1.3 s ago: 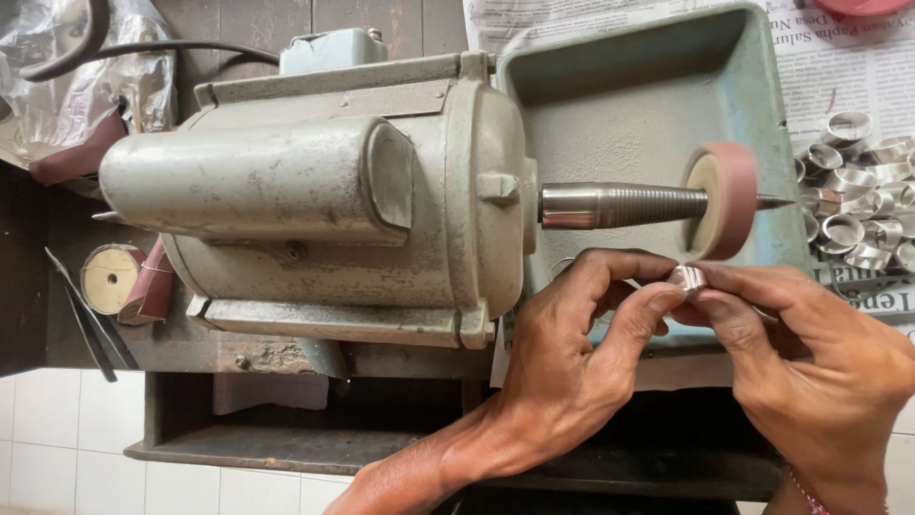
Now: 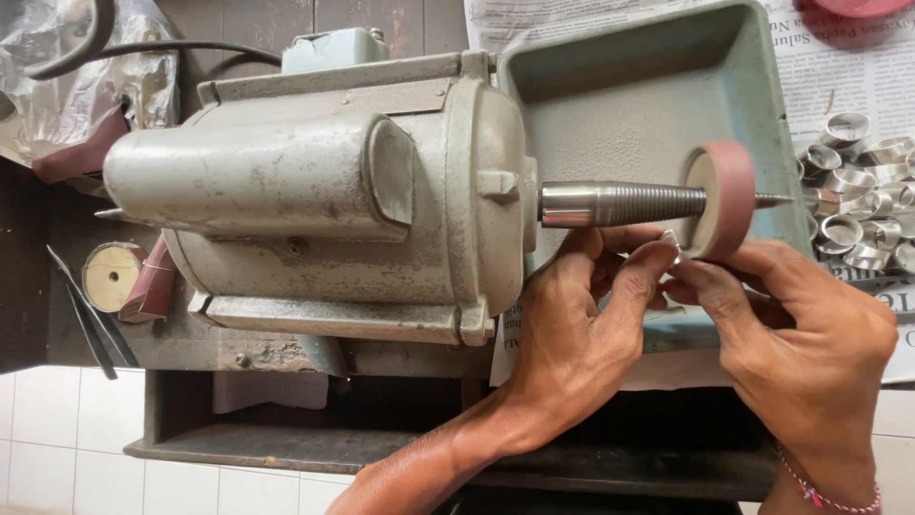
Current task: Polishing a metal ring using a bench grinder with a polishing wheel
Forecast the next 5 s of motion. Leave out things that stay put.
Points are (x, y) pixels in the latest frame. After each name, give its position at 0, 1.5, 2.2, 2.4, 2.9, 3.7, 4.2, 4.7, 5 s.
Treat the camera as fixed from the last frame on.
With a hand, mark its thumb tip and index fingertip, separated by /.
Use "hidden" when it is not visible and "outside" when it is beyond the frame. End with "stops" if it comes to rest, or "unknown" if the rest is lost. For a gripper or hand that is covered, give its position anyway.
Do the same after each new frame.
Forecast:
silver metal ring: (672, 248) (690, 287) (691, 289) (693, 275) (705, 267) (707, 295) (705, 301) stops
left hand: (661, 251)/(665, 240) (678, 304)/(678, 281) (680, 312)/(676, 292) (688, 296)/(681, 288) (700, 282)/(696, 276) (704, 318)/(701, 303) (700, 328)/(695, 302) (692, 330)/(689, 290) (696, 331)/(696, 303)
right hand: (691, 260)/(688, 263) (719, 278)/(702, 266) (694, 308)/(722, 295) (709, 295)/(720, 291) (728, 276)/(731, 276) (728, 299)/(729, 297) (726, 302)/(723, 306) (726, 318)/(719, 325) (721, 309)/(720, 329)

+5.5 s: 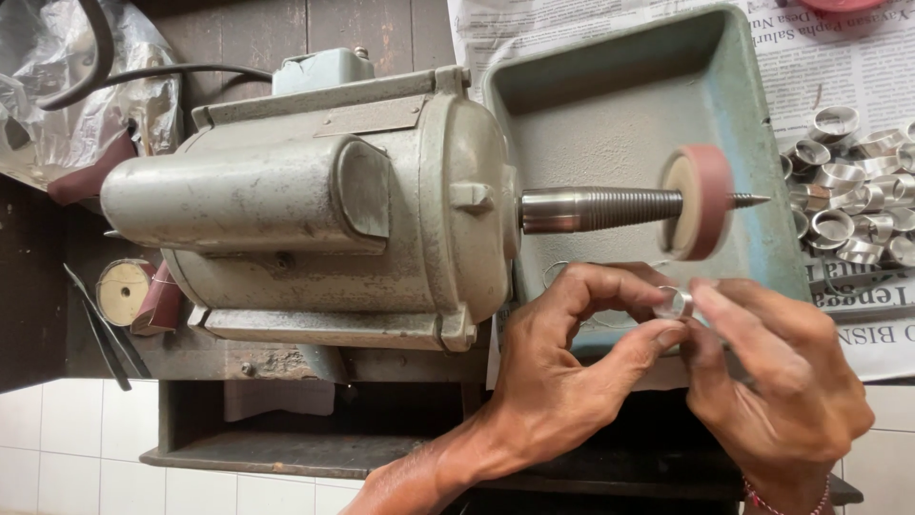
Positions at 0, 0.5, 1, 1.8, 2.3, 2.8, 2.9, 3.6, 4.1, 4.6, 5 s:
silver metal ring: (673, 303) (695, 298) (699, 267) (696, 265) (690, 262) (698, 265) (696, 263) hidden hidden (700, 307) (694, 276)
left hand: (674, 327)/(653, 299) (687, 329)/(690, 288) (690, 290)/(682, 265) (684, 275)/(684, 260) (682, 278)/(683, 255) (688, 281)/(686, 253) (688, 277)/(690, 253) (677, 267)/(690, 246) (674, 267)/(683, 247) (704, 332)/(708, 290) (695, 308)/(691, 277)
right hand: (700, 314)/(711, 298) (708, 311)/(737, 292) (706, 286)/(737, 255) (695, 271)/(734, 247) (698, 270)/(726, 249) (709, 266)/(732, 259) (706, 262)/(730, 258) (697, 259)/(721, 253) (700, 246)/(709, 257) (721, 307)/(725, 313) (721, 281)/(716, 280)

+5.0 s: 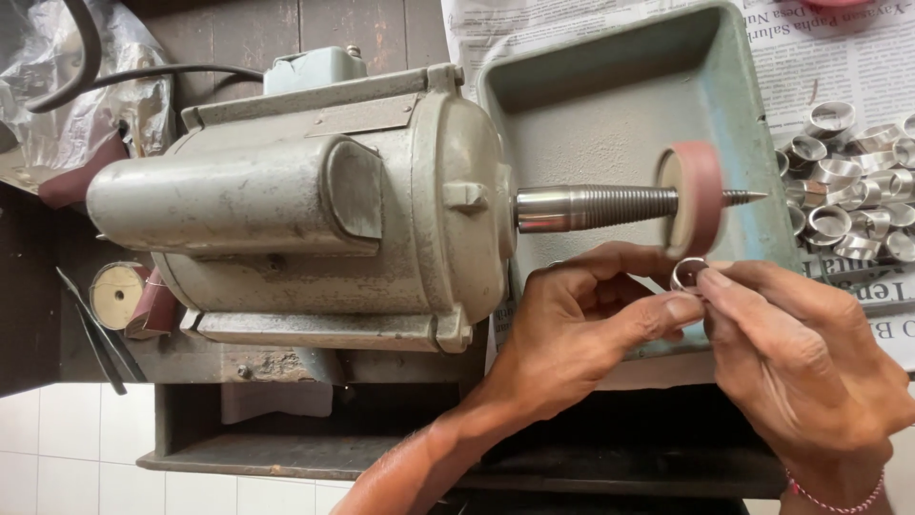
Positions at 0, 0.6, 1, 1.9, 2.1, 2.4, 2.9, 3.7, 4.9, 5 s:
left hand: (691, 306)/(687, 275) (681, 277)/(699, 252) (677, 268)/(696, 241) (677, 282)/(694, 275) (673, 274)/(691, 259) (675, 272)/(701, 254) (666, 253)/(697, 250) (674, 272)/(700, 244) stops
right hand: (718, 279)/(713, 278) (702, 258)/(714, 264) (695, 250)/(715, 254) (716, 270)/(712, 258) (698, 269)/(707, 258) (706, 265)/(716, 263) (700, 243)/(710, 247) (704, 264)/(720, 259) (699, 271)/(716, 259) (694, 264)/(718, 260)

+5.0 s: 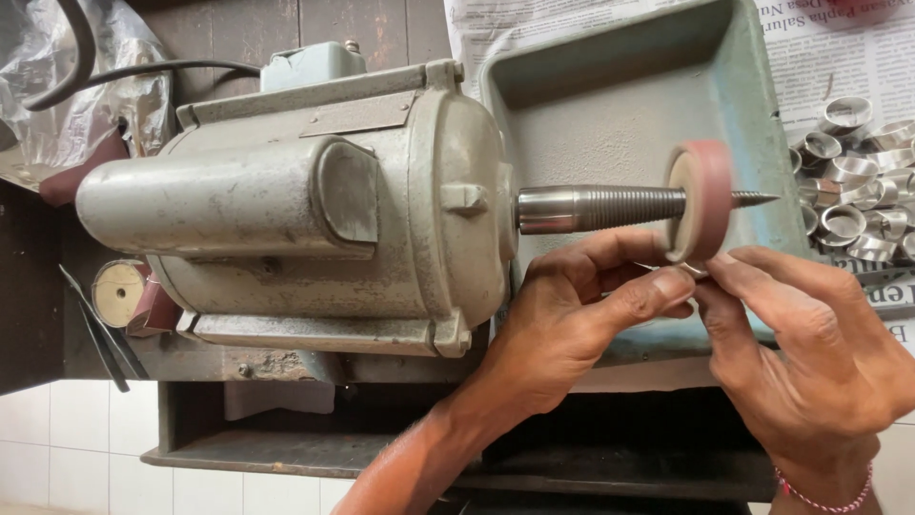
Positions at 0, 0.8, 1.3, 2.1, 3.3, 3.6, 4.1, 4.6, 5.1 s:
silver metal ring: (693, 267) (695, 268) (696, 269) hidden hidden (707, 277) (710, 306) (691, 295) (693, 275)
left hand: (684, 282)/(702, 249) (664, 264)/(676, 231) (678, 283)/(698, 250) (668, 258)/(692, 233) (668, 262)/(689, 231) (680, 305)/(699, 279) (700, 340)/(724, 287) (682, 315)/(710, 285) (670, 283)/(697, 269)
right hand: (701, 267)/(726, 262) (690, 248)/(704, 247) (706, 266)/(728, 263) (693, 248)/(711, 250) (699, 241)/(710, 241) (724, 291)/(731, 279) (734, 320)/(734, 319) (717, 307)/(716, 298) (701, 287)/(715, 278)

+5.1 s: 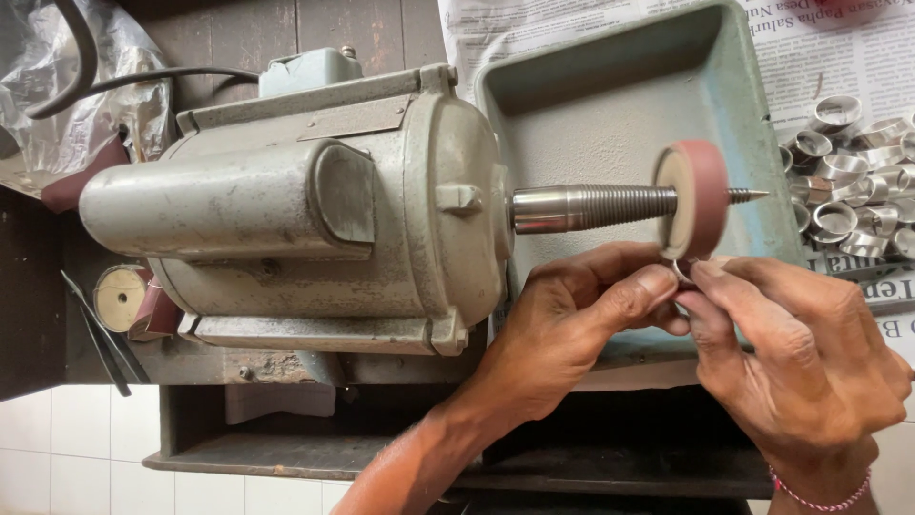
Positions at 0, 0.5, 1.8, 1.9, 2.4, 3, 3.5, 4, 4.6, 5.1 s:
left hand: (663, 279)/(690, 265) (661, 270)/(693, 257) (672, 303)/(659, 264) (671, 300)/(676, 240) (668, 296)/(666, 271) (675, 306)/(689, 275) (673, 316)/(683, 266) (674, 313)/(686, 267) (676, 299)/(674, 259) (681, 288)/(687, 254)
right hand: (694, 282)/(707, 274) (688, 269)/(715, 259) (698, 288)/(718, 266) (702, 281)/(716, 264) (696, 291)/(705, 281) (709, 289)/(706, 285) (703, 297)/(693, 292) (705, 290)/(701, 287) (712, 269)/(709, 271) (710, 265)/(720, 268)

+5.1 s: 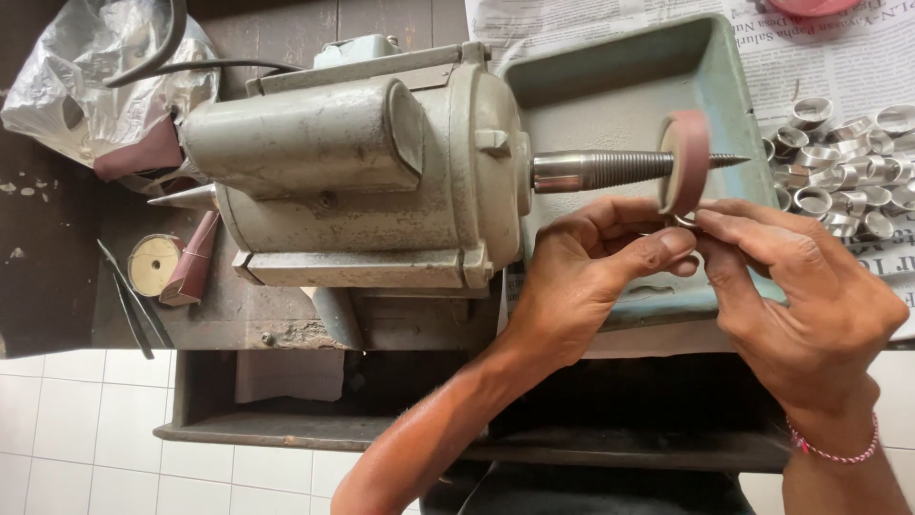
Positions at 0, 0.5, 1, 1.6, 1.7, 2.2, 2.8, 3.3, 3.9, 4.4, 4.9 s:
silver metal ring: (686, 219) (686, 220) (685, 222) (690, 228) (687, 226) (681, 222) (676, 228) (685, 229) (686, 223) (686, 239) (687, 255)
left hand: (681, 240)/(686, 213) (681, 231)/(696, 205) (677, 230)/(691, 214) (675, 237)/(690, 227) (674, 233)/(690, 226) (668, 224)/(687, 217) (680, 249)/(683, 224) (677, 236)/(688, 224) (677, 225)/(693, 214) (672, 224)/(685, 206) (678, 278)/(690, 246)
right hand: (707, 221)/(715, 220) (694, 213)/(711, 211) (695, 222)/(717, 217) (700, 232)/(712, 224) (697, 229)/(711, 224) (689, 219)/(705, 212) (704, 233)/(702, 227) (701, 226)/(706, 221) (695, 216)/(705, 213) (688, 207)/(701, 210) (704, 261)/(706, 262)

